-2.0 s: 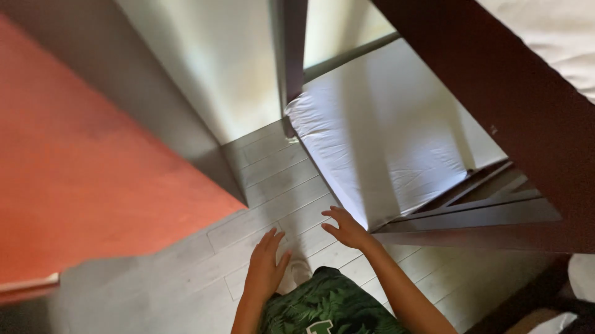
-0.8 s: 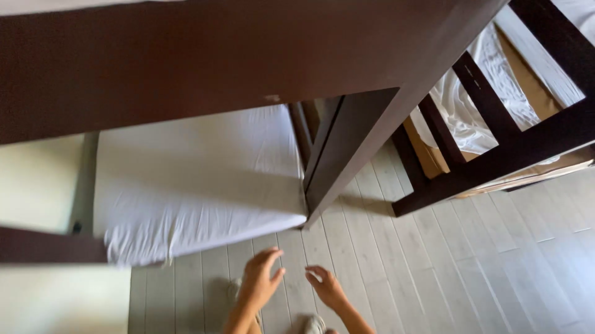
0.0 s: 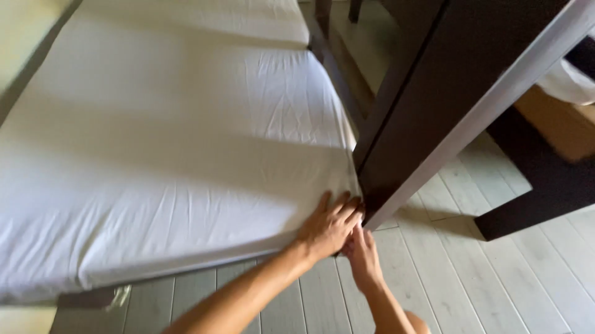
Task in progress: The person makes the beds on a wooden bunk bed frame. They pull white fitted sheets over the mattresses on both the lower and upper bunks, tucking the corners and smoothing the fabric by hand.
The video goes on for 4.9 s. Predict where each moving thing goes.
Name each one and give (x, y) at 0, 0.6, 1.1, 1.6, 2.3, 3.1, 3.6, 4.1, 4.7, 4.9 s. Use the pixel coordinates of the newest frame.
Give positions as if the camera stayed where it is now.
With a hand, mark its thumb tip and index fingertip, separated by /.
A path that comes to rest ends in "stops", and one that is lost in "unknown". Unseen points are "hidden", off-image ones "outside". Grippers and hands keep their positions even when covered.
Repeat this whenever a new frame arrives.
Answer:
white fitted sheet on mattress: (177, 148) (177, 148) (177, 148) (177, 148) (185, 131) (188, 132) (188, 134) (192, 137) (195, 144) (199, 147)
left hand: (355, 224)/(363, 203) (352, 222)/(359, 216) (359, 224)/(356, 221) (363, 230)/(360, 229) (361, 232)/(353, 236) (311, 221)/(313, 216) (320, 240)/(318, 240) (321, 243)/(318, 244) (327, 252)/(323, 251) (319, 250)/(319, 246)
right hand: (361, 221)/(349, 229) (349, 227)/(347, 232) (343, 234)/(352, 231) (346, 229)/(352, 227) (350, 234)/(353, 241) (343, 227)/(350, 246) (344, 230)/(349, 243) (360, 227)/(360, 228) (335, 246)/(336, 235) (343, 245)/(337, 236)

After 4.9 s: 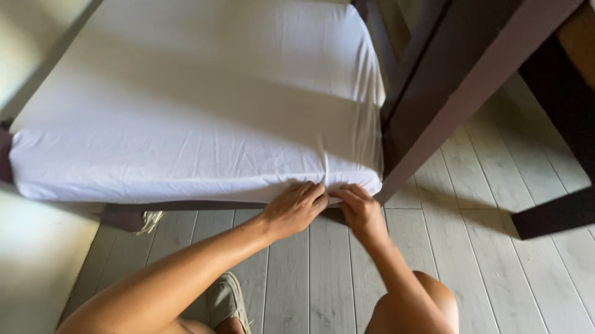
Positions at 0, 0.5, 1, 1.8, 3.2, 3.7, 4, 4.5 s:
white fitted sheet on mattress: (214, 104) (230, 108) (229, 109) (228, 104) (216, 121) (212, 108) (206, 109) (203, 112)
left hand: (317, 205)/(319, 201) (291, 200)/(294, 197) (294, 211)/(293, 211) (301, 199)/(300, 194) (285, 212)/(291, 206) stops
right hand: (342, 200)/(336, 190) (349, 198)/(340, 190) (322, 210)/(322, 193) (319, 200)/(329, 197) (373, 187)/(368, 192) (372, 178)/(366, 197) (373, 186)/(374, 207) (365, 194)/(353, 192)

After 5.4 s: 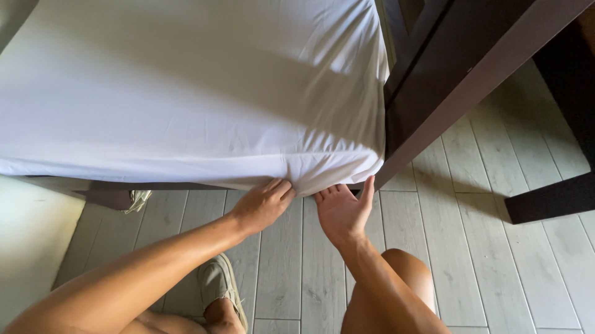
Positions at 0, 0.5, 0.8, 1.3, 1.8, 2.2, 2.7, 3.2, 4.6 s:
white fitted sheet on mattress: (205, 93) (202, 89) (203, 83) (210, 75) (205, 72) (201, 71) (208, 69) (206, 78) (206, 88)
left hand: (282, 200)/(286, 195) (293, 211)/(292, 179) (303, 187)/(288, 165) (310, 179)/(292, 164) (308, 178)/(293, 158) (306, 174)/(293, 158) (312, 178)/(297, 154) (315, 187)/(294, 153) (301, 200)/(303, 184)
right hand: (373, 177)/(329, 169) (375, 162)/(348, 135) (376, 163)/(349, 138) (386, 182)/(353, 170) (367, 149)/(348, 135) (370, 158)/(350, 147) (325, 172)/(315, 163) (336, 172)/(333, 171) (320, 183)/(310, 176)

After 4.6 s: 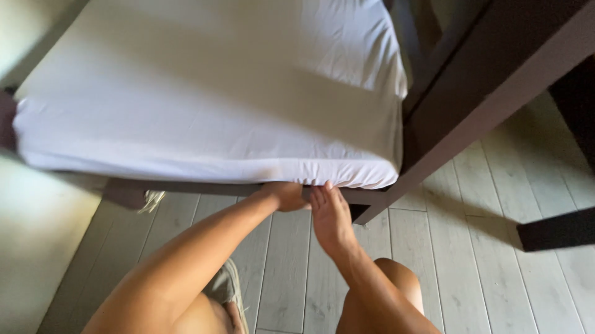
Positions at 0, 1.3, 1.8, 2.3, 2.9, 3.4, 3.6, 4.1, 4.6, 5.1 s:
white fitted sheet on mattress: (228, 93) (243, 118) (237, 119) (232, 110) (227, 97) (205, 84) (211, 97) (205, 90) (231, 99) (228, 96)
left hand: (313, 202)/(316, 187) (61, 164)/(90, 175) (79, 142)/(86, 178) (73, 152)/(79, 148) (58, 132)/(77, 167) (46, 125)/(29, 123) (62, 133)/(45, 127) (65, 149)/(39, 148) (91, 149)/(56, 181) (65, 138)/(61, 174)
right hand: (332, 185)/(322, 179) (321, 185)/(318, 179) (319, 188)/(316, 183) (327, 193)/(321, 187) (319, 193)/(313, 192) (354, 171)/(356, 168) (345, 155)/(355, 143) (352, 175)/(379, 159) (365, 186)/(393, 185) (383, 184)/(388, 180)

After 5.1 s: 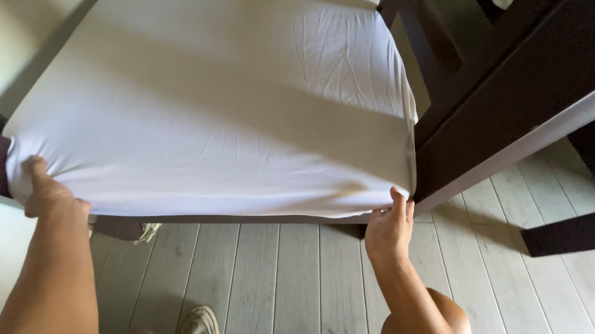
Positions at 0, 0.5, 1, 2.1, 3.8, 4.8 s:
white fitted sheet on mattress: (228, 107) (228, 104) (251, 110) (236, 114) (229, 102) (225, 101)
left hand: (43, 159)/(39, 200) (47, 156)/(45, 190) (149, 137)/(165, 161) (145, 150)/(158, 178) (149, 193)/(117, 187) (188, 158)/(197, 182)
right hand: (398, 192)/(399, 187) (397, 185)/(393, 182) (401, 183)/(385, 177) (393, 187)/(381, 183) (386, 184)/(377, 180) (321, 193)/(312, 190)

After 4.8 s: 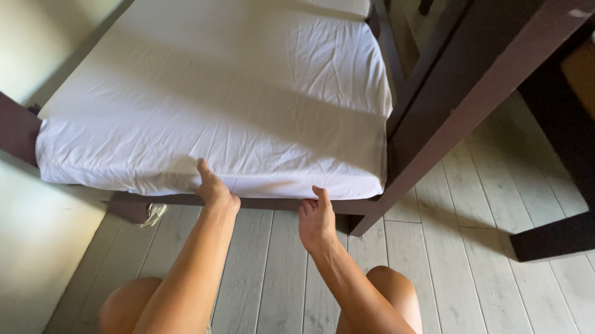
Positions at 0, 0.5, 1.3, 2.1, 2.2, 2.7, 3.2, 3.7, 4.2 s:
white fitted sheet on mattress: (232, 107) (227, 101) (231, 109) (234, 108) (233, 110) (227, 106) (218, 103) (242, 110) (223, 104)
left hand: (199, 157)/(207, 180) (192, 155)/(202, 166) (190, 175)/(205, 201) (208, 182)/(221, 188) (208, 183)/(221, 189) (204, 183)/(217, 187) (233, 184)/(243, 187) (250, 169)/(260, 170) (251, 178)/(260, 191)
right hand: (319, 189)/(311, 188) (320, 187)/(307, 182) (311, 210)/(310, 217) (317, 202)/(308, 207) (316, 204)/(310, 207) (348, 199)/(340, 197) (382, 182)/(363, 175) (391, 187)/(374, 177) (375, 181)/(369, 177)

